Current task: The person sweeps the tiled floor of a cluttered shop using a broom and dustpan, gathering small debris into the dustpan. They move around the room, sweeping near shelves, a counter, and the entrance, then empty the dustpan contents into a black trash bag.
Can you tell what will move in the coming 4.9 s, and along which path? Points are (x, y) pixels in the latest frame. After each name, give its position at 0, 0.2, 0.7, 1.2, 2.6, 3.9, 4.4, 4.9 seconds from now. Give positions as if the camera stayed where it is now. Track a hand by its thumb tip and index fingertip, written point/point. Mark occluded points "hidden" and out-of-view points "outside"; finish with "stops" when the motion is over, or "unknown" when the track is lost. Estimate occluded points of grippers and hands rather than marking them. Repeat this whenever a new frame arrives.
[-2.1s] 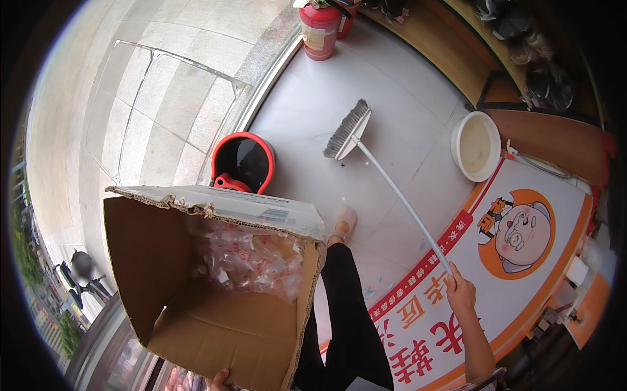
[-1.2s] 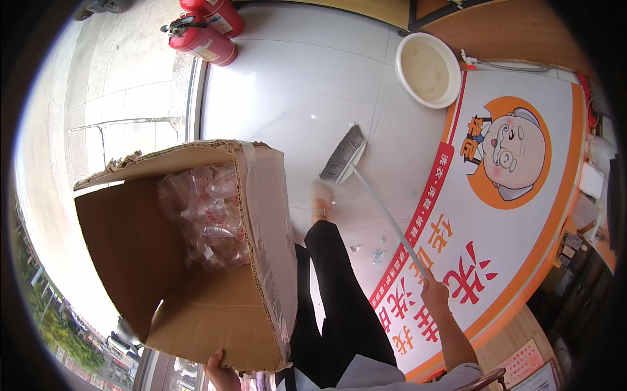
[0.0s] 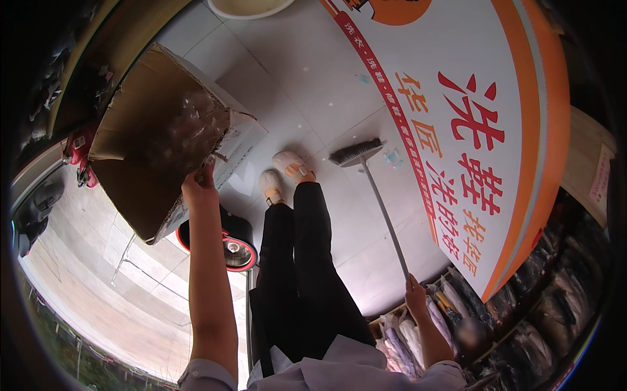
open cardboard box: (174, 137) (176, 128) (190, 132) stops
grey long-handled broom: (378, 198) (376, 170) (352, 118) (394, 212) (386, 199) (379, 174) (383, 162) (394, 195)
left hand: (196, 169)/(200, 164) (200, 163)/(203, 158) (229, 203)/(233, 200) (234, 264)/(234, 257) (240, 295)/(239, 288) (313, 323)/(311, 317) (323, 324)/(321, 319) (339, 327)/(325, 328)
right hand: (408, 281)/(411, 273) (408, 275)/(410, 265) (385, 205)/(384, 198) (403, 285)/(405, 280) (388, 287)/(383, 283) (438, 244)/(438, 234) (400, 222)/(396, 219) (416, 259)/(414, 256)

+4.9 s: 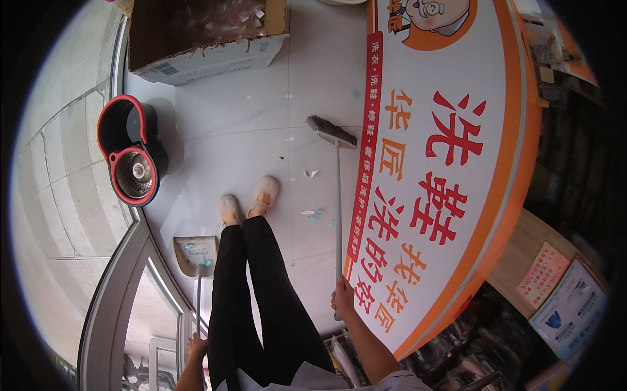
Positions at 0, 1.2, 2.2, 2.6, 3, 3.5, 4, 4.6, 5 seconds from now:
grey long-handled broom: (339, 195) (330, 173) (337, 136) (341, 107) (341, 143) (314, 223) (307, 206) (330, 265) (351, 223)
grey long-handled dustpan: (197, 262) (197, 262) (195, 258) (187, 220) (215, 213) (212, 204) (213, 201) (243, 184) (258, 192)
left hand: (211, 337)/(194, 333) (225, 348)/(205, 344) (208, 354)/(207, 355) (197, 348)/(196, 346) (193, 353)/(191, 349) (194, 347)/(192, 342) (190, 341)/(182, 324) (185, 290)/(185, 274) (214, 283)/(217, 274)
right hand: (339, 277)/(335, 275) (338, 248)/(335, 252) (355, 219)/(347, 222) (340, 175)/(334, 183) (333, 217)/(329, 227) (329, 316)/(327, 322) (332, 283)/(334, 268) (328, 346)/(337, 337) (337, 281)/(347, 265)

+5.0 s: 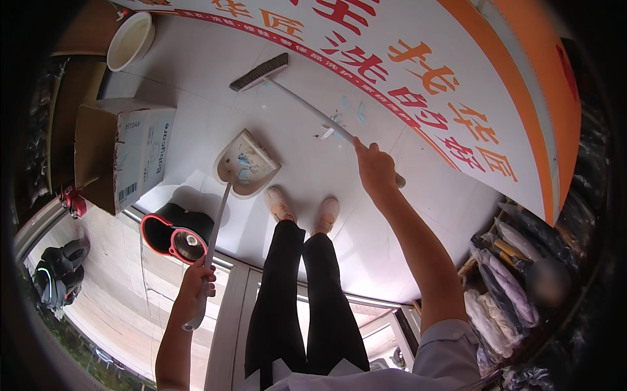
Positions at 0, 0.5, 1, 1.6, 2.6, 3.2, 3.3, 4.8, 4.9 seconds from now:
grey long-handled broom: (306, 105) (378, 183) (441, 236) (397, 227) (377, 210) (339, 205) (332, 214) (301, 215) (313, 200)
grey long-handled dustpan: (244, 168) (272, 164) (284, 161) (285, 160) (289, 160) (286, 160) (286, 161) (270, 165) (265, 165)
left hand: (212, 270)/(215, 262) (233, 248)/(237, 246) (243, 230)/(244, 230) (244, 226)/(245, 229) (260, 226)/(263, 232) (268, 218)/(272, 225) (268, 218)/(271, 225) (232, 230)/(235, 228) (221, 236)/(224, 236)
right hand: (370, 168)/(359, 141) (417, 268)/(418, 245) (417, 301)/(427, 288) (368, 278)/(378, 264) (361, 283)/(372, 262) (340, 288)/(348, 262) (339, 292)/(346, 265) (295, 312)/(304, 284) (318, 304)/(327, 272)

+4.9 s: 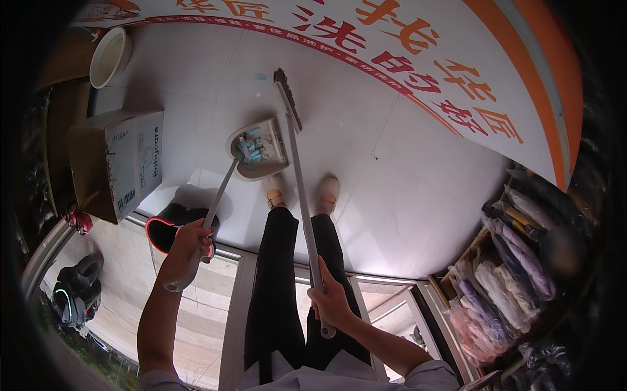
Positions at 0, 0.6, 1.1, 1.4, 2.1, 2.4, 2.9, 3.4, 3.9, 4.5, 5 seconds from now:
grey long-handled broom: (299, 181) (280, 153) (263, 174) (315, 136) (288, 171) (330, 160) (237, 209) (294, 160) (272, 221) (336, 275) (437, 305)
grey long-handled dustpan: (255, 151) (221, 164) (214, 164) (200, 150) (206, 126) (201, 138) (203, 158) (207, 197) (229, 229) (261, 229) (438, 284)
left hand: (209, 229)/(212, 228) (193, 229)/(195, 233) (192, 240)/(196, 242) (174, 215)/(177, 219) (151, 171)/(153, 176) (149, 205)/(150, 208) (166, 223)/(169, 226) (191, 275)/(193, 273) (229, 290)/(232, 294) (226, 287)/(228, 293) (359, 342)/(349, 328)
right hand: (312, 291)/(321, 256) (327, 234)/(321, 202) (336, 284)/(329, 247) (354, 238)/(351, 202) (344, 275)/(337, 243) (351, 276)/(357, 243) (262, 306)/(267, 273) (334, 253)/(336, 216) (320, 283)/(314, 256) (356, 348)/(363, 321) (392, 349)/(404, 333)

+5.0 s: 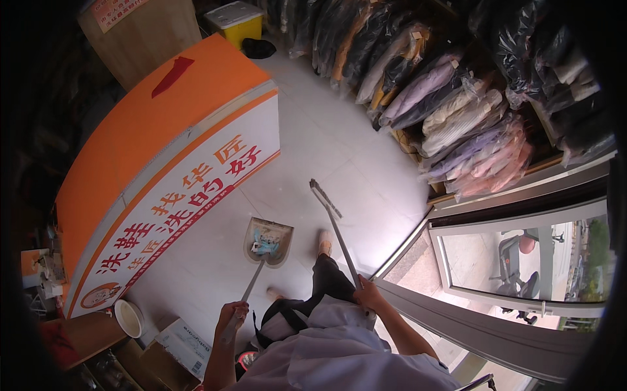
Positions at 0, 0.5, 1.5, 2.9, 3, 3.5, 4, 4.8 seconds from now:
grey long-handled broom: (339, 237) (370, 169) (284, 89) (330, 123) (326, 115) (309, 119) (312, 138) (329, 139)
grey long-handled dustpan: (266, 244) (311, 163) (305, 124) (304, 134) (303, 135) (298, 148) (293, 164) (295, 169)
left hand: (242, 308)/(247, 308) (292, 208)/(296, 211) (327, 144)/(328, 143) (329, 148)/(330, 147) (328, 151)/(329, 151) (319, 165)/(320, 164) (322, 180)/(324, 179) (321, 192)/(322, 192)
right hand: (355, 294)/(359, 274) (388, 210)/(387, 199) (312, 95)/(306, 92) (374, 115)/(368, 118) (370, 110)/(363, 111) (343, 124)/(334, 119) (356, 134)/(348, 132) (376, 129)/(364, 127)

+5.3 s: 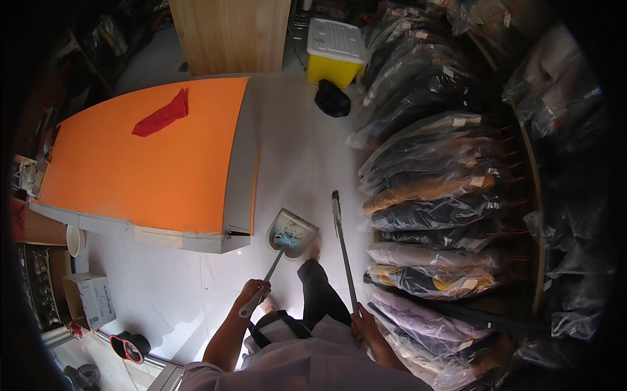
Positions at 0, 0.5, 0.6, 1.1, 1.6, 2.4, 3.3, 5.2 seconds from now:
grey long-handled broom: (346, 256) (363, 169) (354, 152) (317, 74) (284, 47) (268, 47) (265, 49) (179, 50)
grey long-handled dustpan: (290, 237) (310, 121) (306, 106) (269, 55) (223, 54) (212, 89) (208, 113) (157, 89)
left hand: (266, 284)/(268, 288) (290, 171)/(292, 172) (291, 153)/(292, 154) (276, 88)/(278, 88) (263, 72)/(265, 71) (255, 86)/(253, 80) (260, 113)/(271, 112) (187, 85)/(188, 89)
right hand: (352, 314)/(357, 301) (375, 211)/(373, 210) (371, 188)/(368, 187) (343, 92)/(342, 92) (314, 48)/(309, 51) (297, 36)/(293, 41) (294, 37)/(291, 42) (199, 42)/(199, 44)

